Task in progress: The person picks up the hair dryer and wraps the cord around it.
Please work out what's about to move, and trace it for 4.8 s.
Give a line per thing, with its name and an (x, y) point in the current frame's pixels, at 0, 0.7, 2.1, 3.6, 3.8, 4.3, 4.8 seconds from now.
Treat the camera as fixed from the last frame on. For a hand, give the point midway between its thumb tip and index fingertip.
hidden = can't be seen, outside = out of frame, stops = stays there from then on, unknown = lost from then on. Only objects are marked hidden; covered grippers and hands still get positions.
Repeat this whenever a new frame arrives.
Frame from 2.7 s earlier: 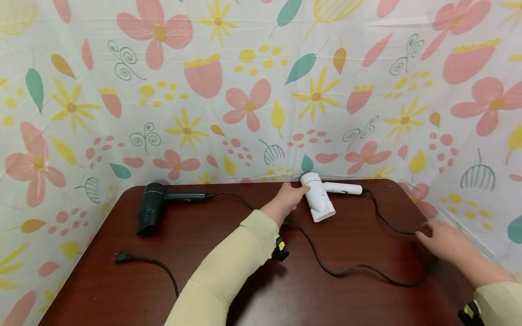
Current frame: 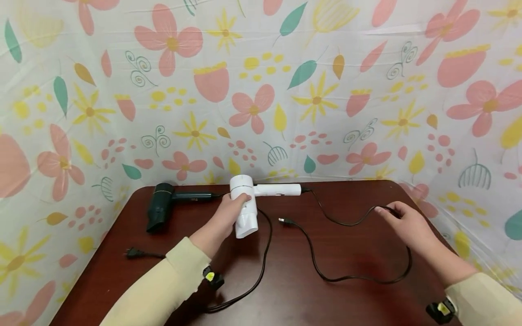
white hair dryer with black cord: (246, 199) (211, 205) (228, 212) (250, 228) (250, 229) (246, 224) (244, 215)
left hand: (252, 196) (218, 202) (236, 208) (254, 224) (254, 225) (250, 220) (250, 210)
right hand: (389, 212) (383, 217) (318, 219) (294, 210) (296, 211) (288, 220) (274, 233)

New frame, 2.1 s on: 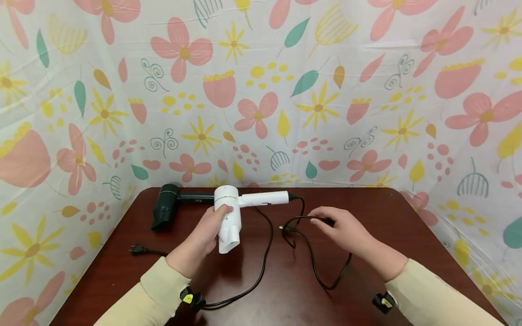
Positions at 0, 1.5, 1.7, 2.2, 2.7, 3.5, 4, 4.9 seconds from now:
white hair dryer with black cord: (231, 211) (252, 228) (252, 228) (248, 224) (247, 214) (245, 213) (243, 212) (240, 211)
left hand: (238, 208) (256, 223) (255, 225) (252, 220) (252, 210) (249, 206) stops
right hand: (318, 221) (295, 211) (297, 212) (289, 220) (275, 233) (272, 234) (264, 237) (270, 231)

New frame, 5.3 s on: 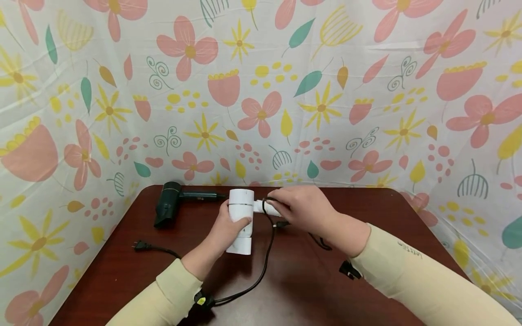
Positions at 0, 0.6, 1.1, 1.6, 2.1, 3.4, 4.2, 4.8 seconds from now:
white hair dryer with black cord: (243, 212) (247, 224) (250, 230) (252, 225) (247, 205) (239, 211) (243, 221) (241, 222)
left hand: (249, 206) (253, 216) (256, 224) (256, 219) (250, 200) (245, 205) (246, 213) (245, 215)
right hand: (277, 202) (286, 176) (288, 184) (281, 191) unknown

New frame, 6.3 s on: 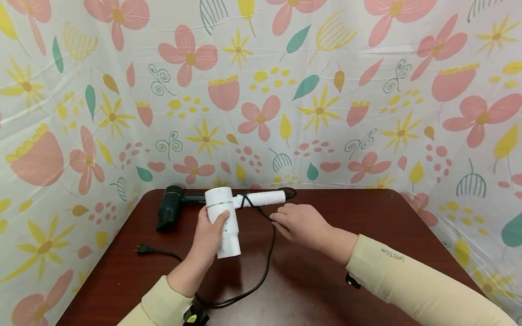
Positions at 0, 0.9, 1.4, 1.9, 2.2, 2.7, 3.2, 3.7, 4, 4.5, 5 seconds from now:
white hair dryer with black cord: (225, 212) (234, 226) (235, 229) (233, 226) (228, 220) (225, 216) (229, 217) (235, 226) (235, 229) (235, 231) (232, 220)
left hand: (228, 207) (239, 219) (240, 223) (237, 220) (232, 215) (228, 211) (232, 212) (239, 218) (240, 222) (239, 224) (236, 215)
right hand: (281, 223) (285, 204) (289, 193) (288, 204) (280, 215) (279, 226) (285, 227) (287, 218) (291, 211) (298, 202) (287, 228)

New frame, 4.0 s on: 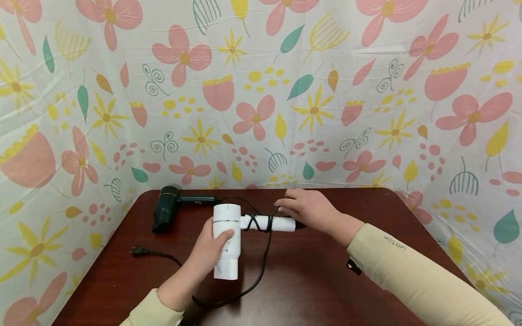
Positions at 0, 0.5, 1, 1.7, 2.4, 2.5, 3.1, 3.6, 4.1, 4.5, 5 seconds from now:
white hair dryer with black cord: (230, 229) (230, 231) (228, 220) (229, 227) (232, 238) (231, 238) (232, 230) (241, 225) (266, 221) (288, 217) (303, 213)
left hand: (235, 222) (234, 223) (231, 215) (234, 221) (237, 230) (237, 230) (235, 225) (244, 221) (270, 214) (290, 209) (305, 207)
right hand: (286, 210) (293, 201) (282, 228) (291, 216) (293, 215) (293, 215) (292, 219) (292, 221) (317, 215) (337, 207) (348, 205)

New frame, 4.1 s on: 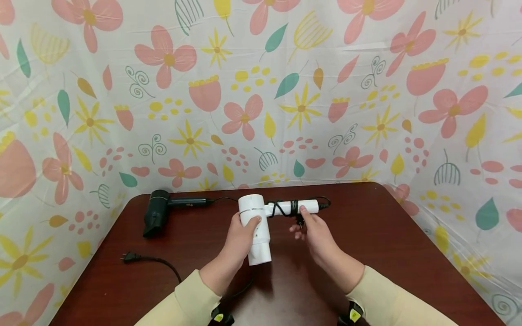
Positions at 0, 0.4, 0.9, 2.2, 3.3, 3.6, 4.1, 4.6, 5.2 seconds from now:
white hair dryer with black cord: (257, 220) (279, 214) (294, 211) (310, 201) stops
left hand: (261, 213) (281, 207) (296, 204) (311, 193) (290, 186) (256, 207) unknown
right hand: (307, 212) (327, 203) (338, 201) (352, 195) (351, 181) (332, 193) (330, 219) (319, 227) (274, 226)

